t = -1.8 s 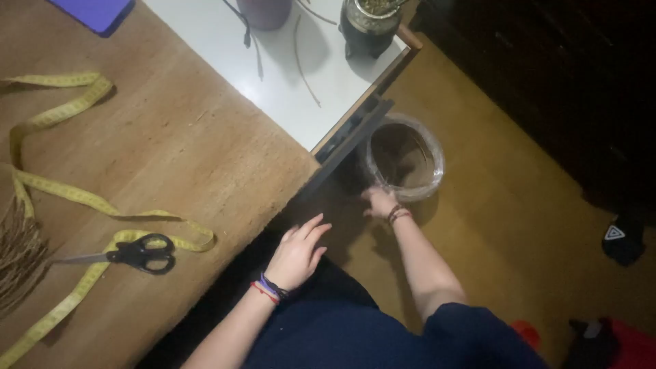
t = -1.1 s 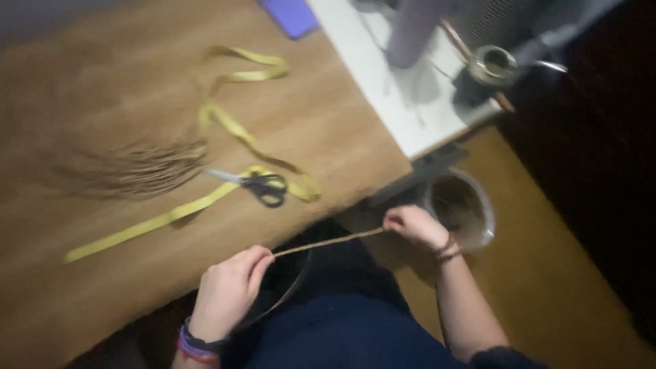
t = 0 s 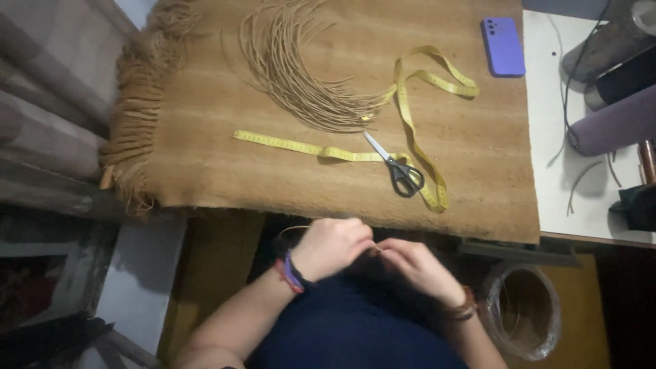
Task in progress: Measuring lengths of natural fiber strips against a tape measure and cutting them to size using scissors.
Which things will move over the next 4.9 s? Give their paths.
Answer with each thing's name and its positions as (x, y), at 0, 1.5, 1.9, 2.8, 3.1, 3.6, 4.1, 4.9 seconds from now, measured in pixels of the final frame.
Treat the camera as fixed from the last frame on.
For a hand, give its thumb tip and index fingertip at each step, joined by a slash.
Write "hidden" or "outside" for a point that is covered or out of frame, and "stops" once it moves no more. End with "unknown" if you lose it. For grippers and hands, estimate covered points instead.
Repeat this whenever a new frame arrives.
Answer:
black-handled scissors: (395, 166) (485, 173) stops
yellow tape measure: (420, 156) (436, 155) (439, 163) (443, 177) (423, 221) (426, 191) stops
long tan fiber strip: (375, 247) (381, 187) (403, 215) (366, 231) (413, 210) (395, 222) (381, 222) (361, 212)
left hand: (373, 244)/(367, 242) (357, 181)/(355, 185) (372, 215)/(385, 199) (376, 223)/(387, 197) (339, 236)/(340, 225) (376, 230)/(377, 223) (376, 219)/(376, 205) (340, 180)/(342, 186)
right hand: (383, 252)/(375, 256) (487, 197)/(498, 182) (429, 219)/(421, 228) (383, 243)/(384, 260) (426, 225)/(420, 244) (405, 236)/(404, 246) (388, 234)/(381, 251) (386, 233)/(377, 241)

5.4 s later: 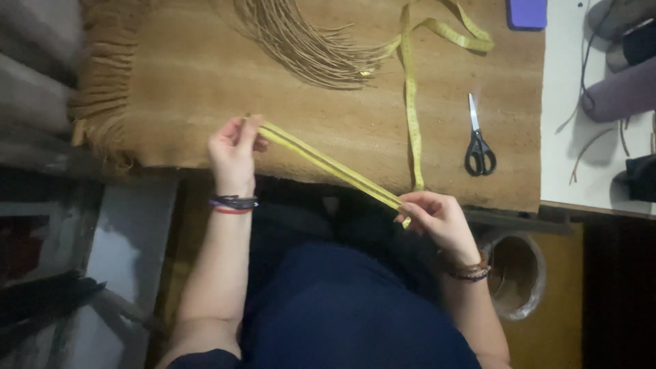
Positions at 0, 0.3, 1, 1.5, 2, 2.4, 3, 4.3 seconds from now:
black-handled scissors: (477, 139) (477, 139) (477, 139) (477, 139) (477, 139) (477, 139) (477, 139) (407, 249)
yellow tape measure: (416, 169) (417, 171) (418, 171) (422, 172) (422, 171) (420, 168) (385, 129) (393, 144)
long tan fiber strip: (328, 164) (317, 162) (314, 159) (315, 157) (316, 156) (311, 147) (303, 150) (363, 172)
left hand: (257, 118)/(259, 125) (230, 115)/(230, 122) (202, 116)/(204, 117) (202, 111)/(203, 115) (199, 112)/(202, 112) (194, 108)/(195, 111) (385, 155)/(385, 152) (352, 178)/(353, 179)
right hand: (403, 207)/(397, 199) (409, 206)/(403, 203) (428, 200)/(420, 200) (429, 199)/(429, 207) (435, 199)/(424, 197) (431, 187)/(422, 190) (397, 154)/(393, 152) (391, 274)/(393, 224)

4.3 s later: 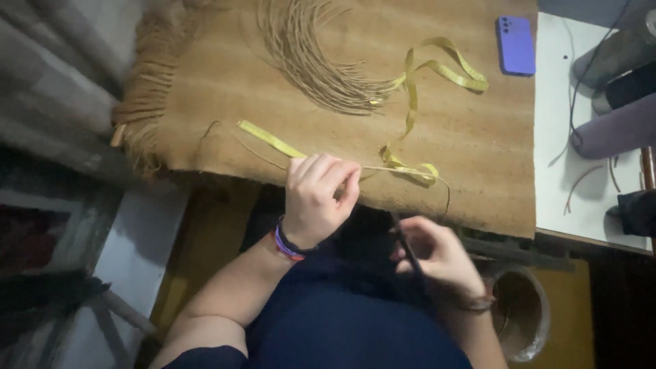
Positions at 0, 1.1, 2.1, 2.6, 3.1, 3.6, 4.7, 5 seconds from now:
black-handled scissors: (407, 249) (347, 243) (380, 150) stops
long tan fiber strip: (369, 168) (343, 223) (349, 226) (360, 204) (357, 210) (332, 189) (368, 215) (349, 190)
left hand: (359, 173)/(360, 174) (334, 230)/(330, 250) (346, 216)/(346, 233) (349, 193)/(355, 202) (358, 204)/(360, 205) (303, 158)/(309, 160) (368, 221)/(368, 223) (335, 200)/(339, 209)
right hand: (392, 276)/(395, 230) (342, 275)/(343, 255) (393, 152)/(391, 142) (365, 219)/(358, 222) (356, 221)/(348, 240) (356, 220)/(346, 223) (372, 216)/(380, 217) (395, 170)/(397, 133)

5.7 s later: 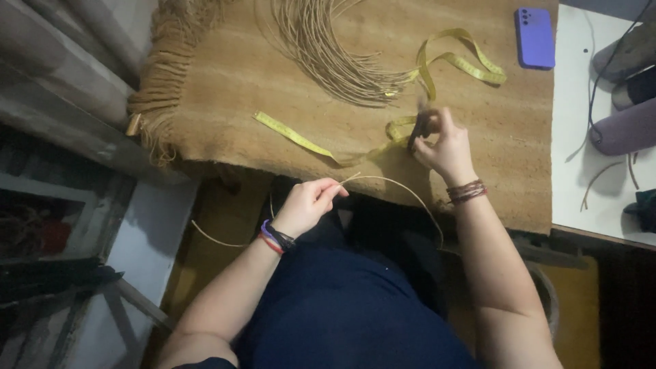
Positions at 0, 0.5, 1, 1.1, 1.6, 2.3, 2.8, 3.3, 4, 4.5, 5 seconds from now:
black-handled scissors: (420, 125) (384, 215) (387, 209) (386, 210) (382, 211) (385, 137) stops
long tan fiber strip: (353, 178) (342, 170) (364, 202) (364, 202) (367, 220) (341, 183) (363, 169) (364, 168) (312, 159) (373, 217) (356, 171)
left hand: (337, 188)/(345, 193) (329, 177)/(335, 190) (353, 205)/(354, 224) (352, 204)/(354, 224) (357, 227)/(353, 243) (333, 190)/(336, 210) (361, 173)/(373, 171) (367, 174)/(380, 178) (215, 98)/(224, 94) (375, 234)/(378, 188) (341, 180)/(347, 188)
right hand: (416, 142)/(425, 117) (378, 248)/(376, 225) (376, 247)/(372, 220) (376, 242)/(375, 220) (376, 241)/(372, 236) (382, 179)/(372, 182) (361, 195)/(355, 205) (364, 190)/(356, 197) (378, 204)/(374, 219) (365, 223)/(375, 229) (401, 155)/(397, 132)

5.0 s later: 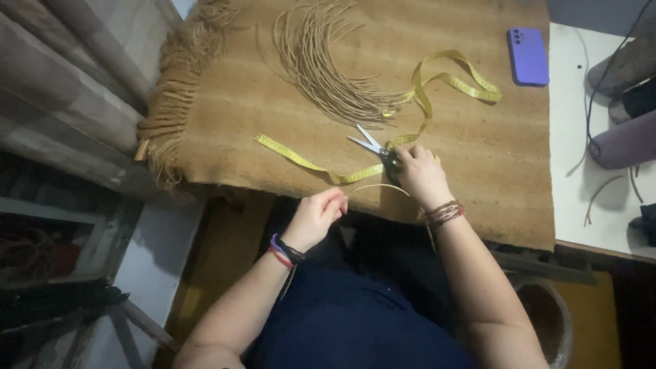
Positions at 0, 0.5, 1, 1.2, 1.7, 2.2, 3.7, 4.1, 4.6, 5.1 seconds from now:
black-handled scissors: (383, 154) (432, 166) (382, 220) (382, 226) (380, 227) (388, 159) stops
long tan fiber strip: (357, 190) (345, 183) (366, 209) (367, 214) (365, 220) (363, 214) (342, 184) (313, 184) (279, 263) (364, 201)
left hand: (343, 199)/(348, 207) (333, 190)/(338, 204) (359, 215)/(362, 232) (359, 215)/(355, 235) (361, 223)/(356, 242) (357, 219)/(357, 234) (311, 140)/(322, 146) (214, 124)/(226, 121) (381, 261)/(380, 207) (355, 208)/(355, 218)
right hand: (402, 172)/(397, 150) (409, 193)/(421, 181) (374, 264)/(378, 247) (373, 258)/(372, 237) (379, 259)/(371, 253) (407, 172)/(403, 155) (358, 200)/(352, 215) (376, 229)/(380, 242) (366, 250)/(378, 255) (405, 183)/(406, 161)

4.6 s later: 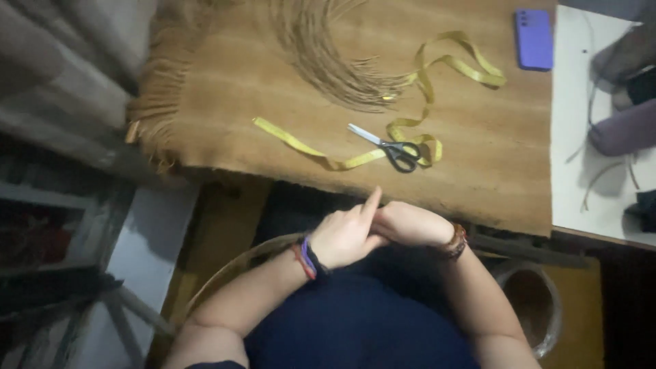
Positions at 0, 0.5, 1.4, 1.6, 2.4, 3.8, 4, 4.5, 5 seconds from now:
black-handled scissors: (386, 147) (387, 141) (381, 207) (380, 208) (406, 165) (387, 138) stops
long tan fiber strip: (277, 244) (364, 181) (358, 194) (362, 198) (358, 199) (357, 169) (358, 171) (320, 159) (318, 202)
left hand: (381, 242)/(380, 188) (355, 188)/(355, 199) (351, 198)/(350, 215) (355, 202)/(352, 219) (354, 204)/(355, 220) (356, 160)/(368, 169) (359, 149)/(368, 153) (233, 87)/(235, 80) (373, 243)/(380, 173)
right hand: (365, 230)/(378, 235) (406, 164)/(406, 141) (380, 247)/(369, 215) (375, 244)/(371, 220) (391, 190)/(405, 165) (358, 194)/(358, 194) (358, 180)/(347, 183) (377, 211)/(377, 228) (360, 222)/(367, 230)

